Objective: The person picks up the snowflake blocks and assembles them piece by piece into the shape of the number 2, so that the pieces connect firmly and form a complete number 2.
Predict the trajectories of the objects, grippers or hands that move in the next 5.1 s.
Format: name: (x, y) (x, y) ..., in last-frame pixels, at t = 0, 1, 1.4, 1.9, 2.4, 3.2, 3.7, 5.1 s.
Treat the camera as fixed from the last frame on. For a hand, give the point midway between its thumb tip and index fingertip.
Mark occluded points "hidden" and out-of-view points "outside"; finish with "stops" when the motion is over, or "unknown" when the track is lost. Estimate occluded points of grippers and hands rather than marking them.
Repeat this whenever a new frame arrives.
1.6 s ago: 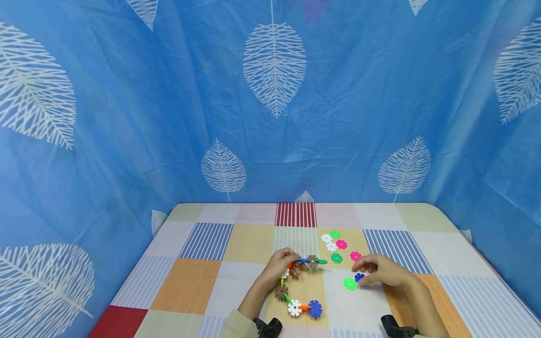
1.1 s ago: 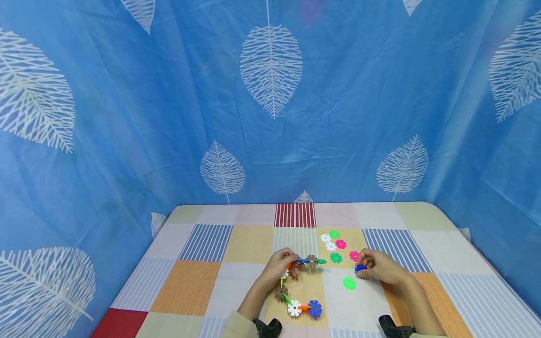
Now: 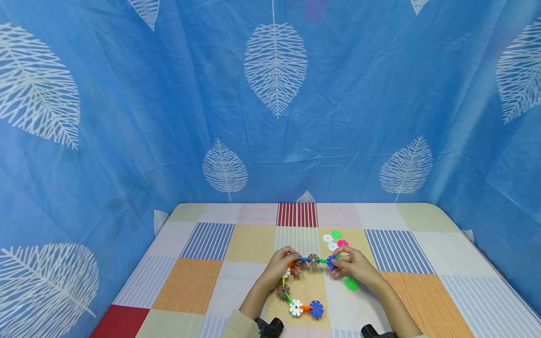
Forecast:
multicolored snowflake block chain: (295, 269) (293, 270) (293, 269) (293, 266) (293, 264) (287, 269) (287, 271) (281, 273)
blue snowflake block: (332, 262) (327, 265) (327, 263) (328, 267) (327, 262) (321, 264) (319, 266) (315, 273)
light green snowflake block: (351, 284) (351, 284) (351, 284) (349, 283) (345, 265) (331, 264) (329, 265) (325, 273)
left hand: (302, 258) (301, 261) (299, 259) (303, 257) (303, 257) (308, 262) (309, 267) (306, 272)
right hand: (334, 261) (330, 263) (330, 262) (345, 278) (345, 270) (334, 268) (332, 270) (336, 260)

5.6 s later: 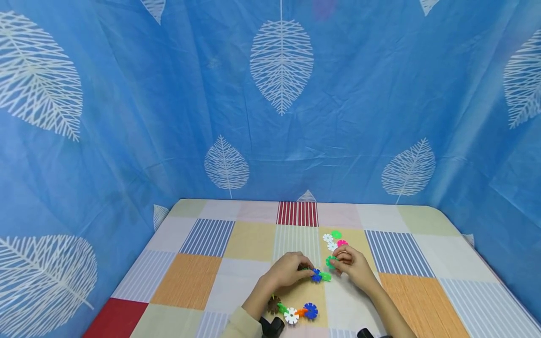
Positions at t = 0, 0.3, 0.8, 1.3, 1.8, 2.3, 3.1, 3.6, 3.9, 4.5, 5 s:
multicolored snowflake block chain: (282, 271) (278, 267) (279, 266) (280, 266) (280, 265) (280, 264) (305, 242) (318, 249) stops
blue snowflake block: (317, 276) (309, 263) (310, 264) (310, 265) (311, 263) (311, 259) (313, 269) (303, 272) stops
light green snowflake block: (326, 277) (318, 262) (319, 263) (320, 265) (320, 262) (320, 259) (315, 279) (298, 278) stops
green snowflake block: (330, 263) (329, 261) (328, 264) (327, 266) (328, 263) (327, 260) (317, 288) (292, 285) stops
pink snowflake block: (354, 262) (354, 262) (354, 262) (354, 262) (354, 262) (354, 262) (354, 262) (354, 262) (354, 262) (354, 262) (329, 269)
left hand: (316, 272) (308, 262) (310, 263) (312, 264) (306, 258) (273, 284) (274, 249) (281, 247) (280, 246) (289, 285) (292, 283)
right hand: (334, 260) (331, 258) (331, 261) (330, 265) (330, 259) (329, 255) (321, 283) (303, 292) (303, 294) (351, 261) (330, 270)

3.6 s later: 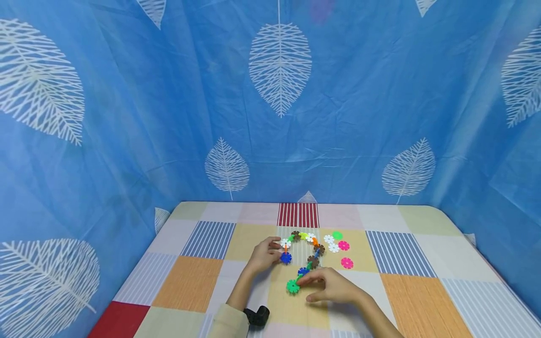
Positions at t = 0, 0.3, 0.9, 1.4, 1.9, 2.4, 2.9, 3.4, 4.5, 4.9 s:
light green snowflake block: (298, 280) (296, 281) (297, 280) (297, 278) (296, 274) (296, 276) (296, 275) (296, 275) (295, 269) (296, 270)
green snowflake block: (292, 286) (291, 286) (292, 286) (291, 284) (291, 282) (291, 282) (291, 283) (291, 282) (290, 275) (291, 277)
pink snowflake block: (347, 263) (347, 263) (347, 263) (328, 268) (303, 278) (300, 280) (300, 279) (300, 282) (299, 274) (299, 275)
white snowflake block: (334, 248) (334, 248) (334, 248) (334, 248) (334, 248) (334, 248) (334, 248) (332, 248) (311, 271) (309, 276)
left hand: (282, 249) (281, 248) (289, 287) (293, 284) (293, 282) (293, 284) (293, 284) (293, 282) (293, 275) (293, 276)
right hand: (304, 294) (304, 295) (352, 262) (331, 271) (304, 283) (303, 285) (301, 284) (331, 253) (311, 270) (309, 272)

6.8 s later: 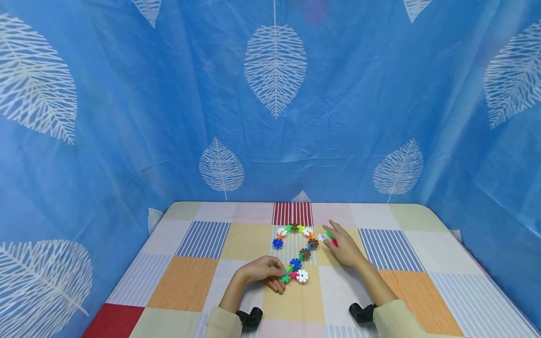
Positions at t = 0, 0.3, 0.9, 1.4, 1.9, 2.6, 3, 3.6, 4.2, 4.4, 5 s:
white snowflake block: (321, 238) (324, 238) (338, 261) (317, 273) (313, 274) (312, 274) (313, 276) (313, 277) (309, 274) stops
pink snowflake block: (335, 243) (339, 248) (350, 259) (358, 259) (358, 259) (358, 259) (358, 259) (356, 261) (319, 271) stops
light green snowflake block: (330, 235) (335, 235) (352, 250) stops
left hand: (287, 276) (288, 276) (300, 272) (301, 275) (300, 273) (300, 273) (302, 276) (312, 278) stops
right hand: (327, 236) (325, 247) (339, 261) (317, 274) (317, 278) (313, 279) (330, 257) (357, 261) (321, 269) stops

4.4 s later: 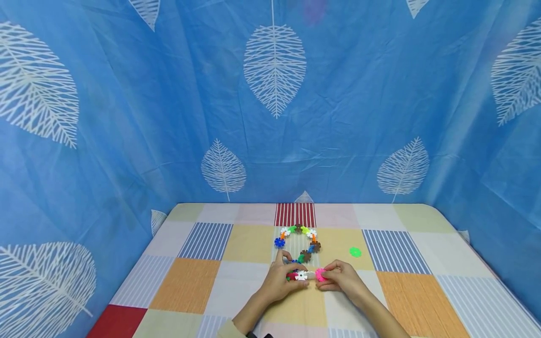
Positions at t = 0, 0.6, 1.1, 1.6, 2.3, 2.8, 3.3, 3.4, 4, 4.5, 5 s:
multicolored snowflake block chain: (314, 247) (314, 246) (314, 247) (313, 248) (313, 247) (312, 247) (312, 247) (312, 248) (313, 249) (319, 254) (325, 255)
pink snowflake block: (321, 275) (319, 277) (319, 278) (316, 281) (313, 276) (313, 277) (313, 278) (313, 278) (312, 281) (315, 284) (320, 289)
light green snowflake block: (356, 253) (356, 253) (356, 253) (355, 252) (326, 273) (325, 275) (324, 278) (324, 278) (322, 282) (326, 287) (330, 291)
left hand: (310, 279) (311, 280) (310, 282) (311, 280) (308, 279) (307, 278) (307, 278) (307, 278) (307, 280) (311, 286) (299, 283)
right hand: (324, 274) (321, 274) (321, 274) (359, 251) (330, 272) (327, 275) (326, 278) (325, 279) (321, 283) (322, 278) (322, 258)

